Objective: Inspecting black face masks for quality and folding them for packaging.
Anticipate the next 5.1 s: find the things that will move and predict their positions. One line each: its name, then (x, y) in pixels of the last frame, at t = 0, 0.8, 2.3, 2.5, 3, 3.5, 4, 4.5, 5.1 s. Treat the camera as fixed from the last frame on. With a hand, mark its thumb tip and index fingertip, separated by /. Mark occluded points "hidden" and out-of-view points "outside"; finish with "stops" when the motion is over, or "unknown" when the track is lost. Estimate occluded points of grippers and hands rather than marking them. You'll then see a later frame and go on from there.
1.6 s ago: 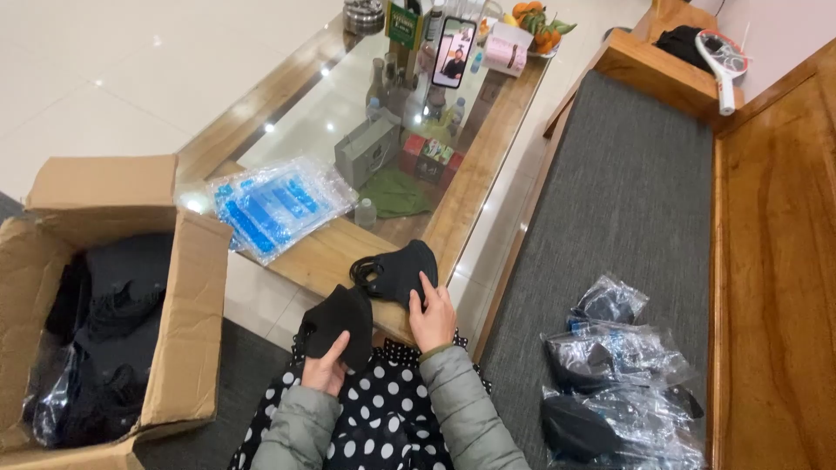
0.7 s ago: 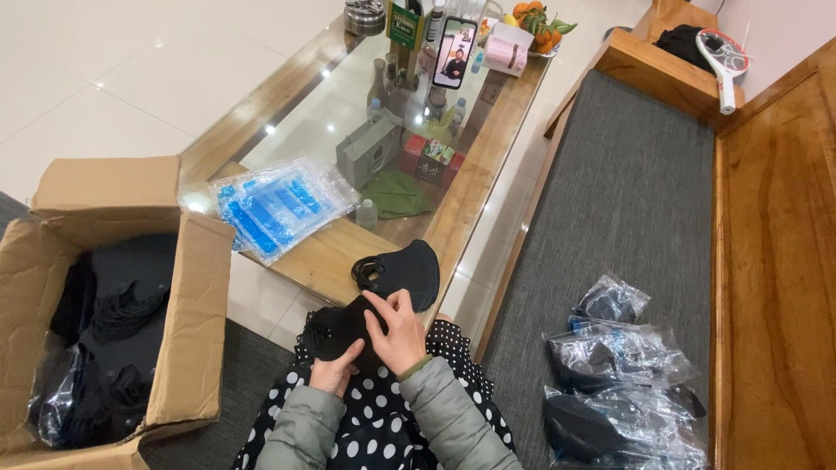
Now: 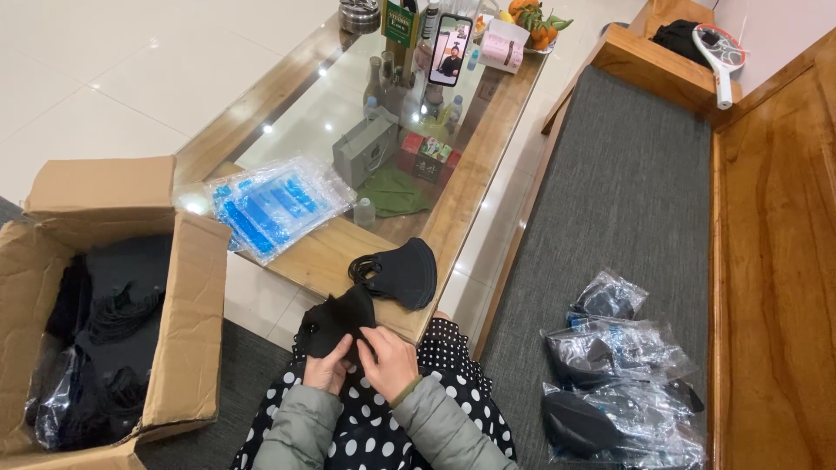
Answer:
black face mask: (346, 317) (400, 270) (405, 272) (405, 272) (405, 272) (405, 272) hidden hidden hidden
black face mask: hidden hidden hidden hidden hidden (340, 320) (401, 269) stops
right hand: (360, 341)/(360, 329) (419, 286)/(425, 277) (375, 308)/(381, 281) (355, 320)/(359, 292) (348, 339)/(349, 327) (360, 333)/(356, 323) (418, 285)/(425, 276) (418, 291)/(420, 271) (417, 291)/(420, 270)

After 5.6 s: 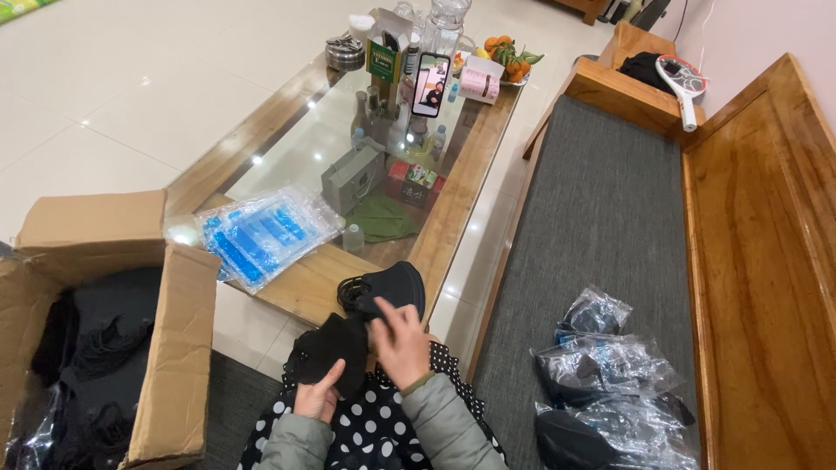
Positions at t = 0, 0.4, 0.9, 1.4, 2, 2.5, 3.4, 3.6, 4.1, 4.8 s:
black face mask: hidden hidden (331, 342) (359, 306) (391, 287) (389, 287) (390, 294) stops
left hand: (341, 365)/(324, 341) (350, 372)/(340, 352) (334, 365)/(323, 344) (339, 366)/(338, 355) (334, 366)/(329, 346) (335, 362)/(325, 341) (338, 365)/(328, 343) (343, 367)/(331, 342) (343, 369)/(335, 348) (334, 368)/(330, 352)
right hand: (376, 321)/(377, 298) (352, 340)/(350, 324) (344, 371)/(346, 361) (377, 325)/(375, 319) (407, 314)/(419, 293) (404, 313)/(411, 293) (405, 314)/(414, 293) (375, 325)/(377, 305) (346, 361)/(345, 353) (389, 321)/(393, 311)

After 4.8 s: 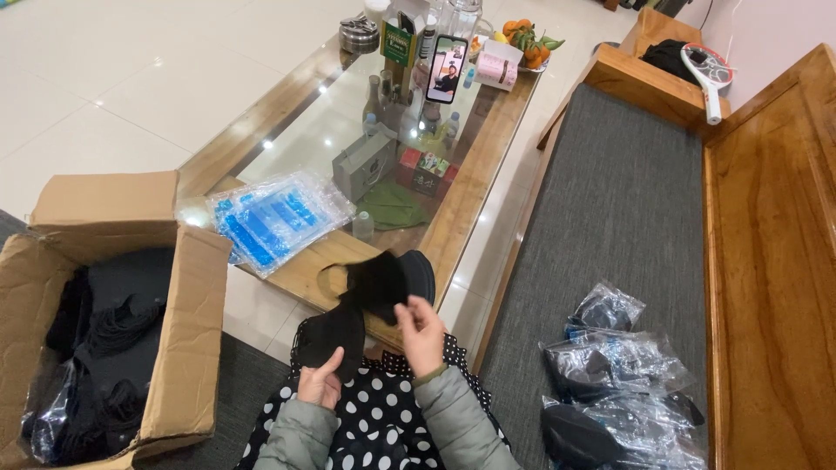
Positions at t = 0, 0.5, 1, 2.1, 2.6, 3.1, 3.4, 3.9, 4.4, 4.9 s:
black face mask: (378, 283) (400, 280) (403, 282) (403, 282) (403, 282) (403, 282) (403, 282) hidden hidden hidden
black face mask: hidden hidden hidden hidden hidden (340, 329) (363, 299) (400, 281) stops
left hand: (341, 351)/(337, 336) (340, 350)/(334, 331) (341, 347)/(333, 327) (352, 353)/(342, 327) (351, 352)/(342, 330) (345, 352)/(339, 331) (340, 348)/(320, 378) (338, 345)/(344, 336) (341, 348)/(344, 336) (338, 343)/(339, 328)
right hand: (398, 307)/(402, 297) (417, 302)/(430, 278) (414, 303)/(419, 281) (364, 325)/(368, 299) (356, 336)/(360, 330) (359, 351)/(359, 344) (389, 318)/(389, 306) (423, 298)/(427, 282) (408, 302)/(419, 279) (409, 302)/(419, 279)

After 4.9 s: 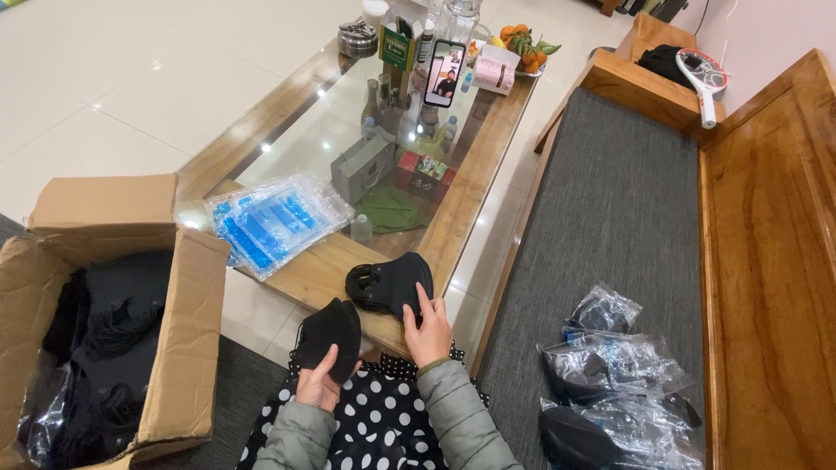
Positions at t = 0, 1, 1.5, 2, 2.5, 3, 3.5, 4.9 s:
black face mask: hidden hidden (339, 331) (398, 281) stops
left hand: (336, 347)/(337, 332) (346, 355)/(339, 334) (345, 354)/(340, 336) (336, 349)/(331, 328) (338, 346)/(346, 339) (343, 350)/(352, 342) (344, 354)/(337, 332) (350, 360)/(337, 372)
right hand: (407, 305)/(417, 282) (352, 343)/(355, 335) (357, 348)/(353, 339) (413, 297)/(425, 283) (416, 298)/(433, 271) (407, 303)/(414, 278) (409, 303)/(417, 278) (362, 352)/(361, 344)

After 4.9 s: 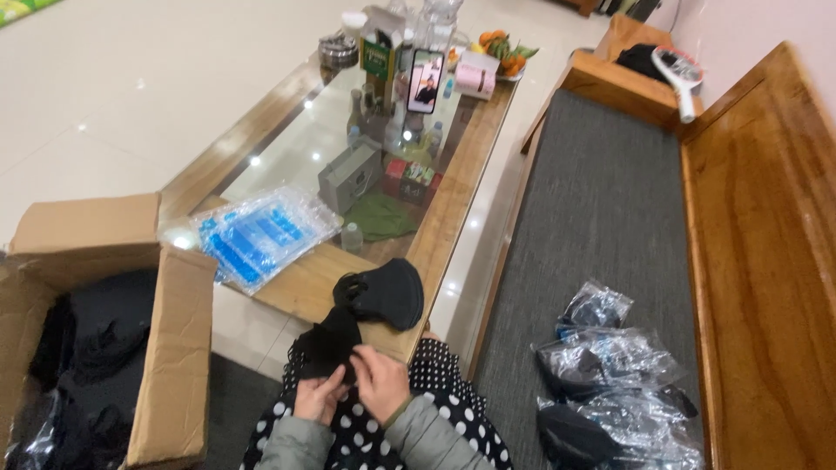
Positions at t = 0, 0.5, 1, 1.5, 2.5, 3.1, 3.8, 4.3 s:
black face mask: (334, 339) (389, 289) (388, 287) (389, 289) (389, 289) (389, 289) (389, 289) hidden
black face mask: hidden hidden hidden hidden hidden hidden (328, 339) (388, 287)
left hand: (344, 367)/(332, 380) (336, 366)/(335, 352) (336, 365)/(335, 364) (334, 362)/(339, 366) (349, 364)/(345, 369) (346, 363)/(342, 370) (341, 363)/(336, 373) (326, 360)/(333, 356)
right hand: (354, 359)/(353, 351) (402, 303)/(408, 300) (401, 304)/(406, 285) (401, 304)/(407, 283) (355, 334)/(355, 311) (350, 352)/(352, 316) (350, 356)/(347, 347) (403, 303)/(407, 299)

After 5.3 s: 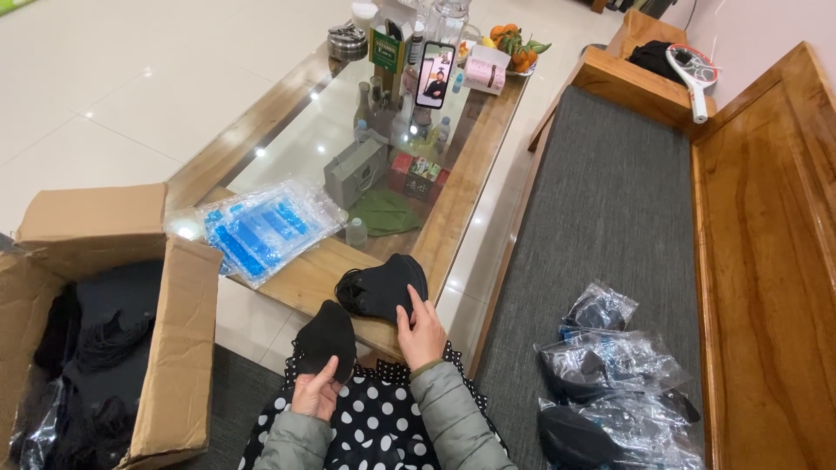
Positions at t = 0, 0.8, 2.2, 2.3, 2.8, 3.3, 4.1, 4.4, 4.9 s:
black face mask: hidden hidden (340, 335) (338, 334) (393, 283) stops
left hand: (337, 360)/(341, 351) (344, 361)/(337, 374) (346, 361)/(327, 380) (346, 361)/(341, 369) (341, 359)/(319, 383) (331, 361)/(335, 365) (334, 359)/(338, 359) (334, 361)/(332, 352) (338, 361)/(337, 347)
right hand: (401, 306)/(408, 284) (360, 346)/(358, 326) (357, 353)/(357, 344) (358, 350)/(353, 343) (406, 301)/(415, 290) (404, 307)/(408, 285) (404, 310)/(409, 285) (403, 309)/(409, 285) (394, 317)/(390, 302)

